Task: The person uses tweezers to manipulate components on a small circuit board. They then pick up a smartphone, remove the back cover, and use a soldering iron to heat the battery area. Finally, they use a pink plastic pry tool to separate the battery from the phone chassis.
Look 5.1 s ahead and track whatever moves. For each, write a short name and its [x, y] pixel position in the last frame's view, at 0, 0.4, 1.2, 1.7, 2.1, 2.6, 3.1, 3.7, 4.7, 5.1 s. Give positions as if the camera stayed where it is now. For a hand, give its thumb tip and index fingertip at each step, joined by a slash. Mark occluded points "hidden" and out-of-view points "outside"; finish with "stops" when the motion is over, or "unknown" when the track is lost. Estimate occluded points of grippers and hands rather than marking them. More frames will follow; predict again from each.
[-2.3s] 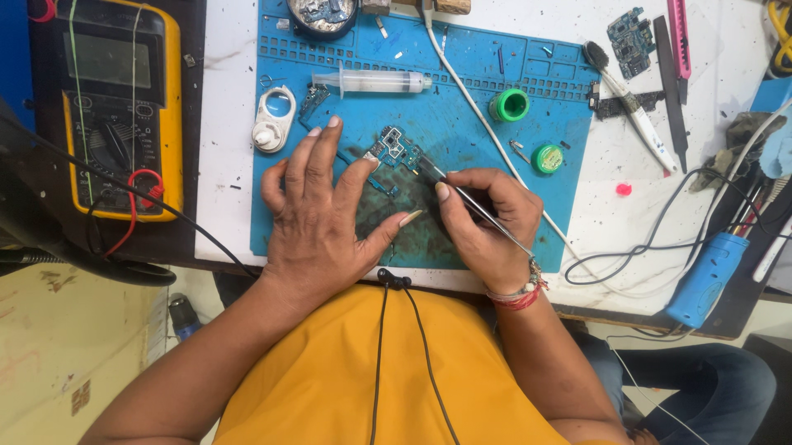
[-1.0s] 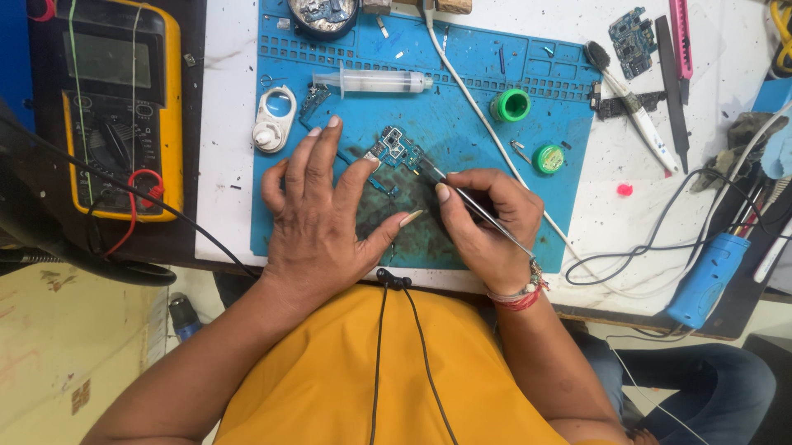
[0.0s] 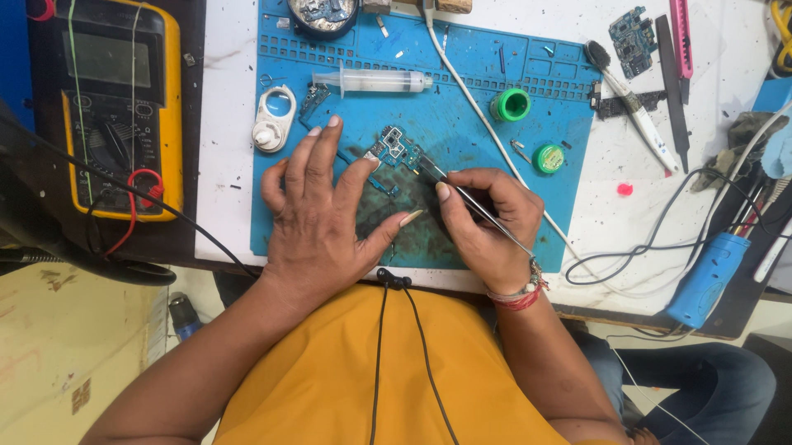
blue circuit board with a long narrow arm: [391, 150] [391, 150] [391, 150] [391, 150] [391, 150] [391, 150] [419, 121] [431, 138] [421, 143] [420, 143]
metal tweezers: [479, 209] [479, 209] [479, 208] [480, 207] [483, 211] [487, 190] [471, 183] [525, 185] [499, 221] [495, 220]
clear plastic syringe: [377, 80] [377, 80] [377, 80] [377, 80] [377, 80] [377, 80] [377, 80] [434, 49] [455, 83] [455, 83]
left hand: [401, 220]/[367, 164] [401, 220]/[367, 164] [402, 218]/[367, 164] [402, 220]/[367, 163] [403, 221]/[370, 165] [411, 206]/[385, 151] [419, 182]/[420, 167] [418, 180]/[409, 115] [418, 202]/[417, 167] [418, 200]/[415, 169]
right hand: [445, 185]/[456, 177] [445, 185]/[456, 177] [445, 185]/[456, 177] [446, 183]/[456, 177] [448, 184]/[458, 178] [461, 171]/[466, 163] [443, 179]/[454, 166] [490, 168]/[496, 154] [461, 198]/[469, 191] [457, 197]/[465, 190]

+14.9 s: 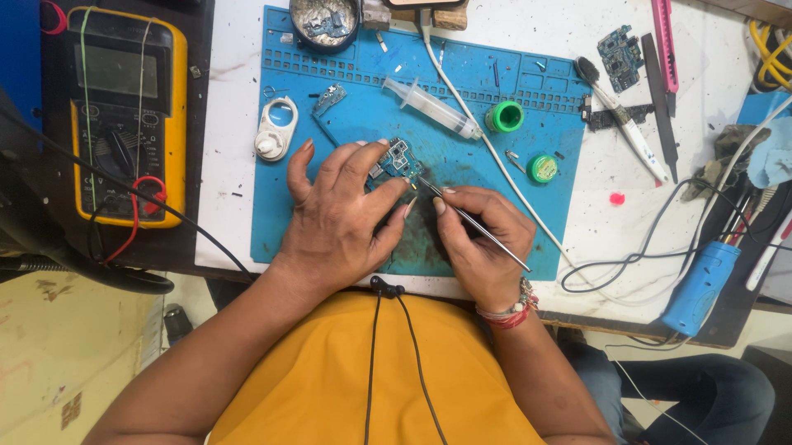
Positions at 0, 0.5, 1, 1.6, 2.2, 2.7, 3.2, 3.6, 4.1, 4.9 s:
blue circuit board with a long narrow arm: [396, 161] [396, 160] [397, 160] [396, 162] hidden hidden [412, 162] [405, 162] stops
metal tweezers: [475, 225] [478, 226] [476, 227] [534, 233] [618, 174] stops
green-handled soldering iron: hidden hidden hidden hidden hidden hidden outside outside [509, 269] [484, 245]
left hand: [404, 213]/[401, 187] [404, 211]/[401, 186] [405, 212]/[402, 186] [403, 213]/[401, 187] [402, 222]/[399, 174] [401, 228]/[402, 174] [414, 218]/[408, 189] stops
right hand: [443, 205]/[447, 195] [444, 205]/[448, 196] [443, 206]/[449, 197] [518, 206]/[500, 214] [328, 159]/[329, 102] [237, 161]/[227, 79] outside outside [503, 252]/[519, 240] [455, 221]/[467, 218]

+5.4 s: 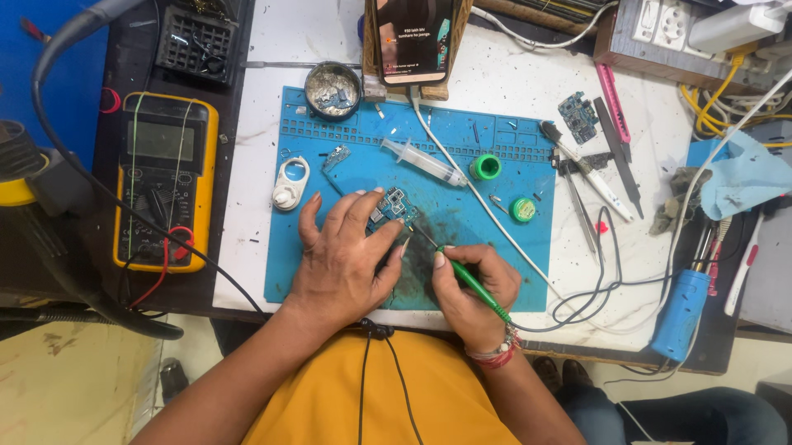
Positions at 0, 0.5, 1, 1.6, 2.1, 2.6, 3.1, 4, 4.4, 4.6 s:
blue circuit board with a long narrow arm: [392, 206] [392, 207] [392, 206] [396, 208] [392, 206] [390, 205] [383, 191] [370, 202] stops
green-handled soldering iron: [467, 277] [465, 277] [477, 282] outside outside outside outside hidden hidden hidden
black smartphone: hidden hidden hidden hidden hidden hidden hidden [421, 257] [382, 258] [372, 254]
left hand: [399, 254]/[397, 226] [399, 253]/[396, 226] [399, 254]/[396, 228] [400, 256]/[398, 223] [397, 253]/[393, 219] [391, 251]/[392, 219] [377, 236]/[383, 207] [412, 264]/[431, 252] [372, 230]/[408, 279] [357, 225]/[399, 274]
right hand: [440, 255]/[450, 253] [439, 255]/[448, 253] [452, 259]/[459, 256] outside outside outside outside [476, 243]/[447, 236] [426, 308]/[408, 285] [430, 301]/[413, 280]

